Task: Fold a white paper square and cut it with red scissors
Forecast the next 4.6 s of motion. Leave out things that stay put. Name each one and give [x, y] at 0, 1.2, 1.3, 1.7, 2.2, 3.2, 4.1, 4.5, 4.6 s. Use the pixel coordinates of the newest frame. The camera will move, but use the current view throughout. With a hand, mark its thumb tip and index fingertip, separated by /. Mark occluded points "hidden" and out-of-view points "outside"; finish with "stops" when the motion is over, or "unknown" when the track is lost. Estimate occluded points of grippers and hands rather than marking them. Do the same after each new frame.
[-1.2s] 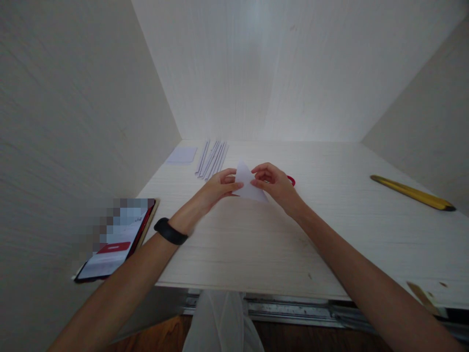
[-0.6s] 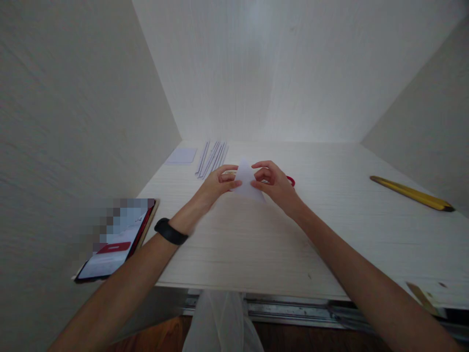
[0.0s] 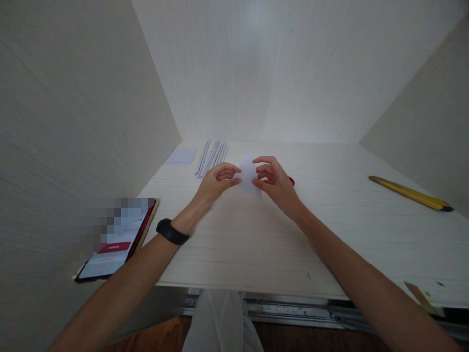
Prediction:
left hand: [244, 180]/[239, 172] [249, 185]/[248, 184] [251, 192]/[252, 187] [250, 191]/[252, 191] [249, 192]/[250, 193] [247, 188]/[245, 191] [243, 181]/[247, 185] [237, 181]/[236, 188] [237, 180]/[234, 187]
right hand: [252, 181]/[255, 165] [248, 180]/[253, 184] [249, 179]/[255, 183] [248, 181]/[253, 184] [249, 183]/[255, 188] [253, 178]/[257, 184] [256, 174]/[254, 182] [250, 177]/[248, 183] [249, 177]/[248, 183]

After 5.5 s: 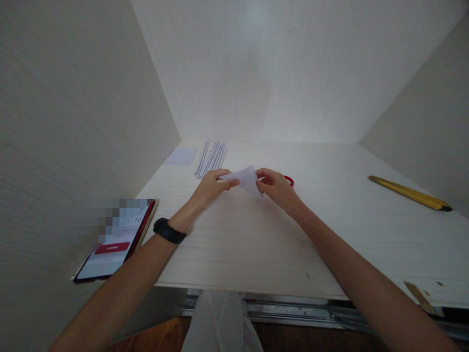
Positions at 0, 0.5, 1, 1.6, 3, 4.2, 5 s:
white paper square: [245, 180] [248, 181] [248, 187] [248, 188] [244, 184] [218, 168] [239, 179]
red-handled scissors: [287, 180] [287, 180] [287, 180] [287, 180] hidden [271, 165] [266, 168]
left hand: [242, 181]/[238, 183] [243, 182]/[239, 174] [246, 189]/[244, 173] [247, 187]/[247, 177] [245, 184]/[244, 175] [220, 166]/[211, 156] [237, 181]/[231, 165]
right hand: [254, 184]/[249, 181] [253, 182]/[254, 186] [248, 184]/[251, 182] [248, 182]/[252, 182] [254, 172]/[256, 176] [272, 173]/[274, 170] [257, 178]/[263, 175]

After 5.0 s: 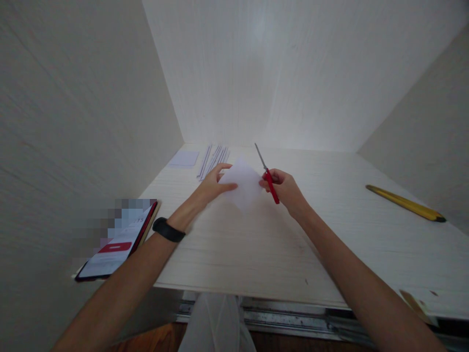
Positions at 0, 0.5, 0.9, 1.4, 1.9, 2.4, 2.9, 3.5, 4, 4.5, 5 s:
white paper square: [241, 184] [229, 173] [214, 162] [215, 161] [215, 162] [215, 161] [217, 161] stops
red-handled scissors: [267, 174] [262, 178] [270, 171] [264, 177] [267, 179] [258, 189] stops
left hand: [239, 186]/[234, 170] [231, 171]/[227, 164] [217, 162]/[209, 154] [218, 162]/[211, 155] [218, 162]/[211, 156] [218, 161]/[211, 154] [219, 160]/[213, 153] [222, 163]/[216, 156] stops
right hand: [259, 183]/[264, 181] [251, 186]/[257, 185] [261, 175]/[264, 181] [261, 183]/[259, 188] [271, 174]/[259, 192] [254, 191]/[256, 205] [257, 192]/[263, 209] [252, 196]/[265, 209] stops

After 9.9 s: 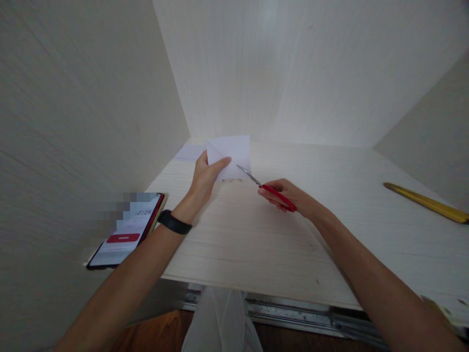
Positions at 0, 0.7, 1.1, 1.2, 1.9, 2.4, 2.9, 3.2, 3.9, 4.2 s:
white paper square: [229, 157] [230, 157] [230, 158] [230, 158] [227, 158] [252, 189] [255, 178] [256, 174] [255, 171] [247, 174]
red-handled scissors: [264, 187] [263, 186] [263, 186] [263, 186] [273, 189] [276, 166] [284, 160] [288, 158] [287, 160] [274, 166]
left hand: [231, 157]/[225, 149] [232, 158]/[226, 150] [232, 158]/[226, 150] [232, 158]/[226, 150] [229, 158]/[223, 150] [253, 191]/[252, 174] [251, 182]/[246, 164] [251, 177]/[247, 163] [249, 171]/[250, 165] [249, 173]/[248, 170]
right hand: [256, 192]/[274, 201] [255, 191]/[272, 200] [256, 191]/[273, 201] [255, 191]/[274, 201] [268, 191]/[284, 205] [264, 183]/[270, 177] [267, 174]/[277, 172] [268, 172]/[279, 170] [267, 172]/[278, 171] [261, 178]/[268, 178]

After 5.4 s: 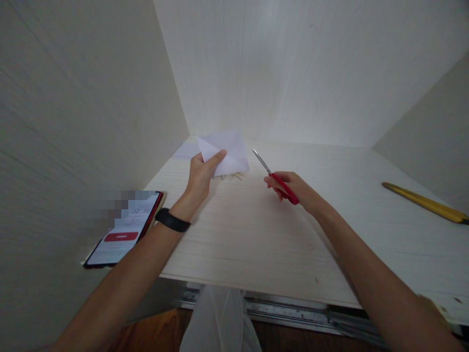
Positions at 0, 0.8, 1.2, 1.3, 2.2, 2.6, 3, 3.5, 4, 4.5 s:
red-handled scissors: [273, 176] [270, 183] [268, 188] [267, 187] stops
right hand: [264, 179]/[268, 189] [261, 187]/[272, 198] [260, 193]/[273, 202] [260, 193]/[273, 202] [256, 191]/[273, 203] [257, 189]/[272, 203] [258, 188]/[275, 203] stops

